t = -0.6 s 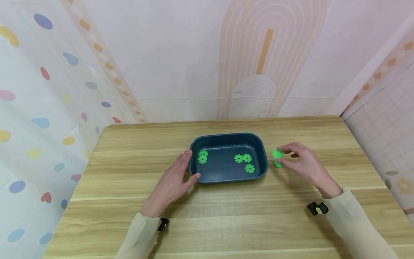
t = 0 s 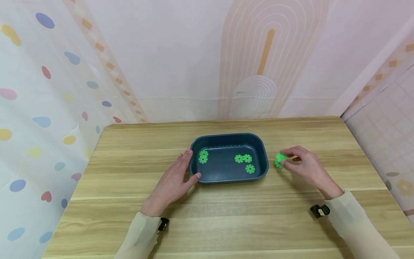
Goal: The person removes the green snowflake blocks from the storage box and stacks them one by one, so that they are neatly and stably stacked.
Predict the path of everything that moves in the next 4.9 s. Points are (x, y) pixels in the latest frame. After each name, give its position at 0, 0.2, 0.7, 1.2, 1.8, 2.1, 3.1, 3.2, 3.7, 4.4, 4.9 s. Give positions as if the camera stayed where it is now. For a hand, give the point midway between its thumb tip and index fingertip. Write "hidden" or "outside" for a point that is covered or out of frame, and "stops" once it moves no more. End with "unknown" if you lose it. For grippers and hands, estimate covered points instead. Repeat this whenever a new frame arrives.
right hand: (270, 157) (271, 158) (271, 159) (271, 161) (269, 162) (268, 163) (268, 163) (268, 163) (268, 163) (273, 149) (256, 145)

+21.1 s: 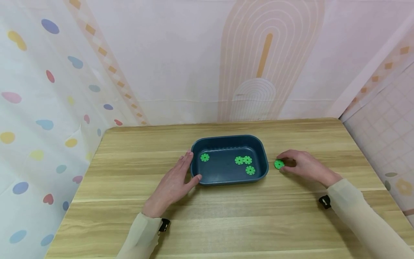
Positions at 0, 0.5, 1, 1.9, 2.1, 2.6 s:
right hand: (269, 163) (272, 156) (262, 151) (219, 157) (213, 158) (205, 154)

